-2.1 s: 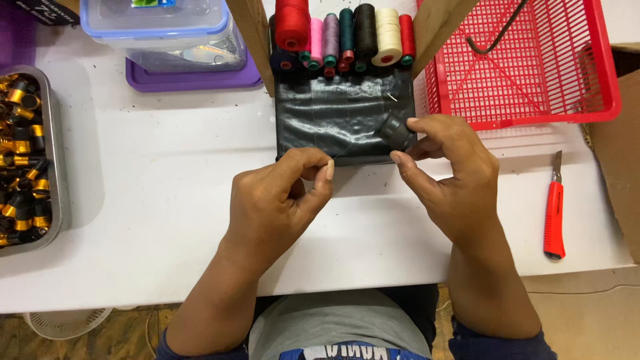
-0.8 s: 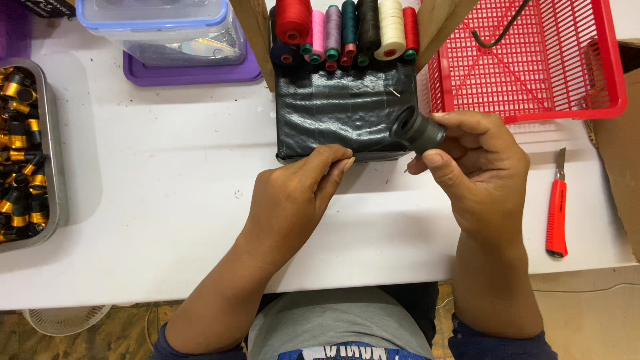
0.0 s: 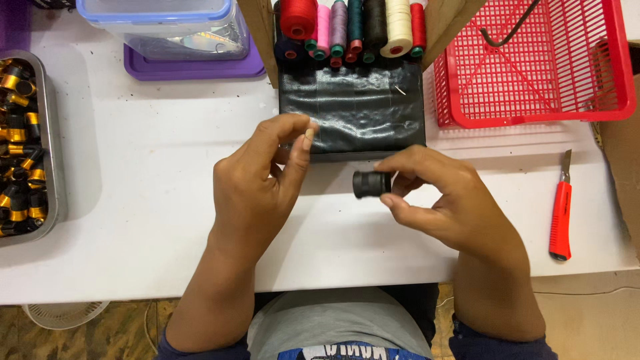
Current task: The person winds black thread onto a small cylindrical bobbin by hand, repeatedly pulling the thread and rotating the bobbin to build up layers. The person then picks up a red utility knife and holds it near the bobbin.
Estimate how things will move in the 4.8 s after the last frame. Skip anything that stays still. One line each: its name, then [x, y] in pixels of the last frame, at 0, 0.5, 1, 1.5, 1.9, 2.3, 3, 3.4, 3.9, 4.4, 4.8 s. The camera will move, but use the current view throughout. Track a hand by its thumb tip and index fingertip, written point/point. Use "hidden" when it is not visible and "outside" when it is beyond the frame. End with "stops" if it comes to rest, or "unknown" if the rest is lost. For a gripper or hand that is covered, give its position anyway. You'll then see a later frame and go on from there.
small black cylindrical bobbin: [372, 184] [401, 131] [426, 119] [432, 116] [430, 122] [413, 163] [380, 152] [395, 134] [411, 125] [420, 125] [426, 144]
left hand: [305, 138]/[308, 126] [327, 162]/[329, 155] [340, 165]/[345, 164] [355, 168]/[358, 158] [356, 170]/[358, 135] [348, 163]/[350, 123] [322, 153]/[320, 145] [331, 159]/[333, 159] [337, 163]/[341, 165] [351, 169]/[354, 148] [350, 170]/[354, 138]
right hand: [385, 200]/[378, 171] [403, 151]/[420, 123] [424, 143]/[447, 113] [434, 139]/[452, 111] [427, 148]/[450, 112] [434, 182]/[423, 146] [381, 174]/[386, 140] [394, 153]/[408, 124] [409, 144]/[429, 117] [418, 150]/[444, 115] [446, 166]/[440, 127]

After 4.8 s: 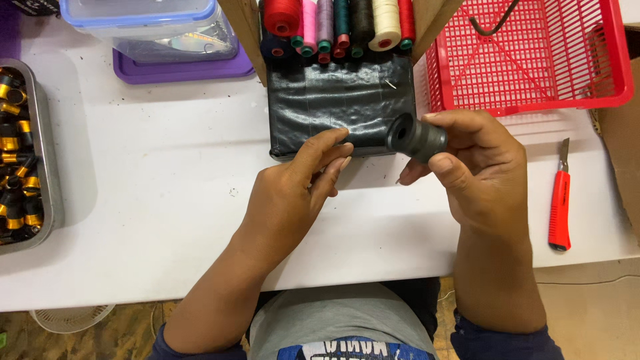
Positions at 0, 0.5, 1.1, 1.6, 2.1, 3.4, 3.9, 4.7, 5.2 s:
small black cylindrical bobbin: [416, 138] [364, 199] [383, 136] [396, 124] [402, 120] [367, 198] [387, 131] [427, 108] [424, 131]
left hand: [341, 167]/[343, 134] [297, 139]/[290, 111] [320, 161]/[320, 163] [329, 163]/[329, 165] [334, 162]/[334, 162] [309, 143]/[311, 127] [325, 161]/[325, 161] [336, 166]/[336, 143] [335, 164]/[337, 142]
right hand: [436, 160]/[430, 120] [377, 216]/[365, 187] [387, 158]/[397, 129] [396, 146]/[413, 119] [404, 140]/[420, 116] [381, 213]/[372, 191] [393, 152]/[403, 122] [422, 136]/[454, 107] [438, 155]/[443, 120]

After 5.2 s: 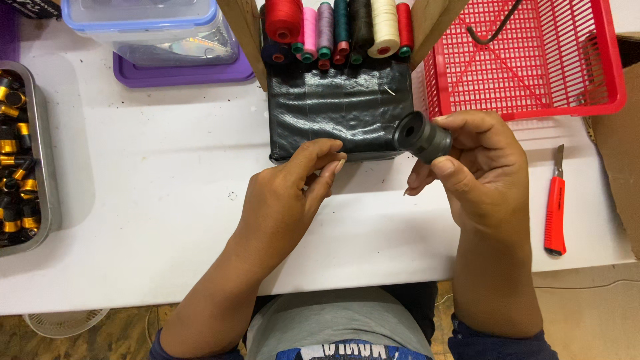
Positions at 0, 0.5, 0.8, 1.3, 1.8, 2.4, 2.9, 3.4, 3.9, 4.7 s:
small black cylindrical bobbin: [423, 137] [368, 213] [375, 151] [389, 134] [398, 129] [404, 128] [421, 132] [398, 188] [370, 162] [396, 131]
left hand: [335, 169]/[337, 147] [305, 148]/[308, 128] [317, 159]/[315, 155] [327, 168]/[327, 166] [328, 167]/[330, 169] [339, 168]/[339, 158] [337, 169]/[341, 143] [328, 163]/[331, 134] [315, 161]/[313, 156] [331, 168]/[331, 168]
right hand: [437, 161]/[442, 126] [386, 223]/[372, 197] [383, 174]/[387, 142] [395, 154]/[404, 131] [402, 147]/[416, 123] [404, 153]/[427, 122] [433, 154]/[443, 122] [422, 201]/[407, 166] [378, 182]/[377, 153] [399, 152]/[413, 126]

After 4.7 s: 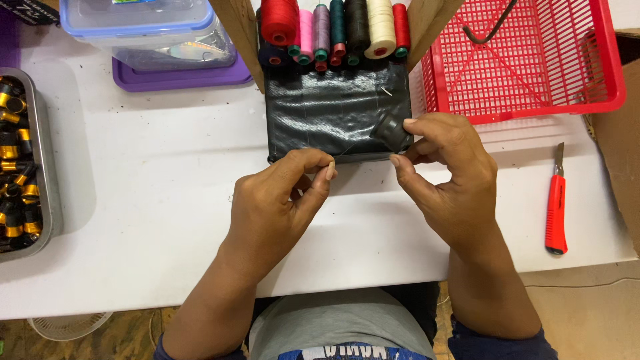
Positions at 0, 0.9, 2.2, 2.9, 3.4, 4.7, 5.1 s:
small black cylindrical bobbin: [392, 132] [419, 129] [383, 140] [402, 127] [412, 116] [401, 161] [364, 183]
left hand: [328, 170]/[328, 170] [332, 172]/[333, 145] [323, 175]/[326, 174] [330, 168]/[325, 154] [329, 170]/[329, 169] [334, 172]/[336, 169] [305, 154]/[303, 143]
right hand: [395, 153]/[409, 127] [429, 153]/[443, 123] [389, 160]/[397, 135] [407, 147]/[420, 124] [417, 141]/[433, 114] [423, 178]/[412, 144] [379, 196]/[368, 167]

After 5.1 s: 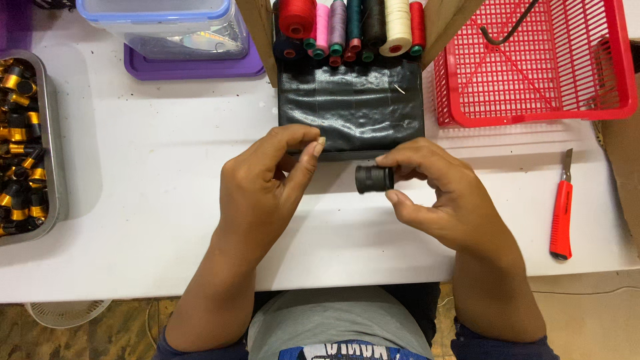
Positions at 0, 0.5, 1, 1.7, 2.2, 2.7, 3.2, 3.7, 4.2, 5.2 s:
small black cylindrical bobbin: [374, 179] [394, 139] [419, 123] [433, 117] [424, 131] [406, 178] [377, 172] [401, 136] [412, 130] [419, 137]
left hand: [318, 147]/[316, 137] [336, 170]/[336, 169] [345, 171]/[342, 158] [351, 176]/[349, 165] [346, 175]/[351, 158] [339, 171]/[344, 141] [322, 157]/[325, 146] [338, 169]/[342, 165] [343, 168]/[346, 162] [345, 167]/[347, 150]
right hand: [389, 193]/[379, 164] [400, 158]/[409, 131] [422, 145]/[439, 119] [436, 141]/[449, 116] [431, 155]/[446, 121] [433, 191]/[418, 157] [389, 188]/[382, 160] [404, 158]/[417, 127] [415, 152]/[433, 125] [426, 162]/[445, 130]

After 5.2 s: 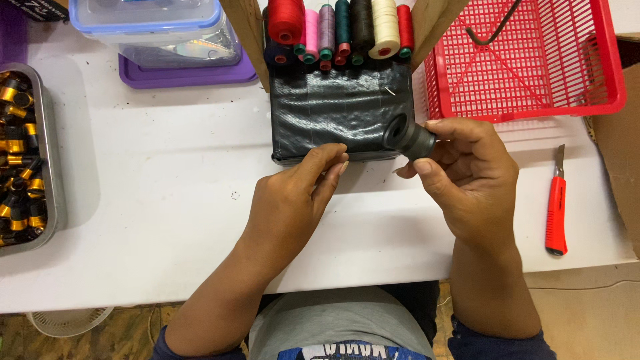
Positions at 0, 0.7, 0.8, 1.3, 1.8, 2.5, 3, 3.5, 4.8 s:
small black cylindrical bobbin: [410, 137] [368, 176] [373, 160] [384, 143] [382, 143] [397, 136] [390, 149] [378, 152] [383, 161]
left hand: [339, 168]/[340, 151] [310, 158]/[310, 149] [315, 162]/[315, 154] [328, 170]/[331, 167] [325, 166]/[328, 160] [341, 171]/[341, 167] [345, 176]/[348, 158] [357, 187]/[356, 149] [364, 199]/[367, 157]
right hand: [418, 162]/[435, 130] [382, 195]/[377, 168] [386, 180]/[384, 153] [389, 165]/[396, 140] [390, 163]/[390, 139] [397, 157]/[413, 129] [397, 171]/[408, 140] [389, 171]/[393, 138] [368, 172]/[377, 143]

